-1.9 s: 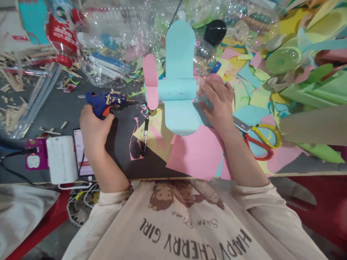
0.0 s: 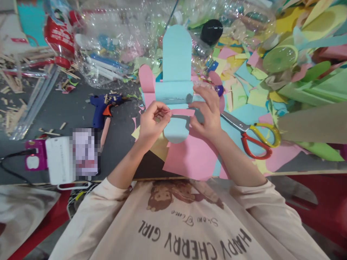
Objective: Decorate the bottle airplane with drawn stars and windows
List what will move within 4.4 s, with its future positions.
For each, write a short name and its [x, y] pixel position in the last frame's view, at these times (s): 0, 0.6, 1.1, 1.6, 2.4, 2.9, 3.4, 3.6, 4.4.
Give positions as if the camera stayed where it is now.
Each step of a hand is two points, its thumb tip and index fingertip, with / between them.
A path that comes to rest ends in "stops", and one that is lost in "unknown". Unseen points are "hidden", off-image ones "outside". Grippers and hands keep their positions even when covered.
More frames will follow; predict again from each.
narrow pink paper strip: [182, 113] [178, 101] [176, 97] stops
left hand: [174, 112]/[167, 114] [163, 108]/[160, 102] [164, 109]/[164, 98] [167, 109]/[168, 98] [167, 110]/[168, 97] [167, 109]/[167, 97] [176, 114]/[172, 99] [172, 112]/[170, 96] [170, 114]/[169, 99]
right hand: [187, 112]/[182, 103] [195, 99]/[186, 100] [190, 95]/[184, 100] [190, 96]/[189, 100] [176, 112]/[171, 97] [188, 105]/[184, 93] [181, 98]/[191, 73] [182, 98]/[189, 73] [183, 99]/[188, 75]

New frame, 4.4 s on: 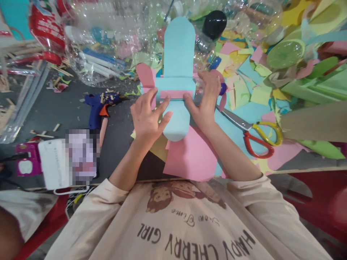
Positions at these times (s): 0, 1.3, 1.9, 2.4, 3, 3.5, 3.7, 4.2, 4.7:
left hand: [172, 113]/[169, 98] [173, 112]/[171, 97] [173, 111]/[171, 95] [175, 112]/[173, 98] [166, 109]/[167, 100] [165, 108]/[167, 99] [172, 111]/[172, 98] [165, 108]/[168, 97] [170, 111]/[169, 99]

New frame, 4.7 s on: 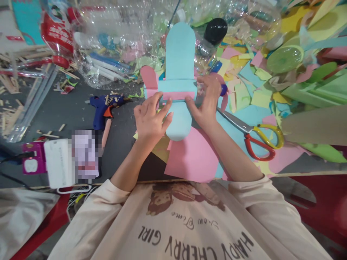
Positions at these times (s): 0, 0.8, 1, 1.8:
pale pink marker pen: [106, 134] [108, 134] [111, 134] [226, 146]
left hand: [171, 113]/[171, 101] [111, 141]/[108, 139] [111, 140]/[110, 141] [150, 129]/[151, 123]
right hand: [183, 98]/[190, 80] [181, 100]/[185, 80] [185, 98]/[187, 81] [208, 142]/[198, 129]

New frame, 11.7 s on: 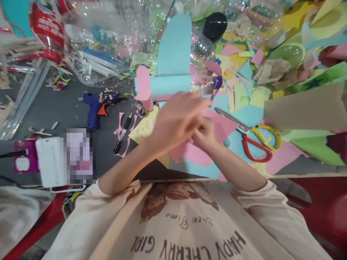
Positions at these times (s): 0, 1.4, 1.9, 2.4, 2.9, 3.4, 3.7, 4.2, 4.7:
bottle airplane with blue paper wings: [175, 87] [175, 85] [175, 91] [175, 91] [179, 96] stops
narrow pink paper strip: hidden [174, 94] [174, 103] hidden hidden hidden hidden hidden hidden
pale pink marker pen: hidden [194, 123] [204, 124] [202, 129] [203, 127] [207, 116] [188, 121] [185, 121] [188, 122]
left hand: [198, 109]/[207, 109] [165, 126]/[166, 113] [165, 127]/[171, 123] [160, 128]/[172, 118] [167, 130]/[171, 112] [169, 130]/[170, 110] stops
right hand: [185, 122]/[176, 122] [183, 124]/[186, 103] [195, 117]/[200, 113] [194, 129]/[182, 107] [192, 126]/[183, 108] [188, 110]/[187, 115] [170, 121]/[173, 123] [168, 122]/[170, 125] [173, 122]/[174, 127]

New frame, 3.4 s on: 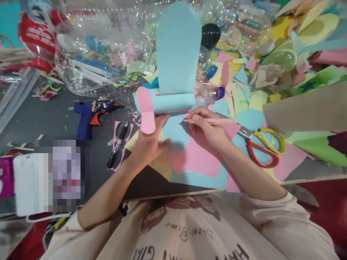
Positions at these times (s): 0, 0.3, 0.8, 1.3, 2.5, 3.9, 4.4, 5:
pale pink marker pen: [210, 121] [189, 127] [186, 128] [189, 128] [207, 119] [209, 131] [205, 138] [197, 149]
right hand: [189, 116]/[188, 121] [170, 128]/[174, 130] [168, 129]/[170, 132] [173, 129]/[174, 134] [190, 122]/[197, 127] [191, 128]/[195, 132] [187, 134]/[192, 138] [183, 143]/[184, 149]

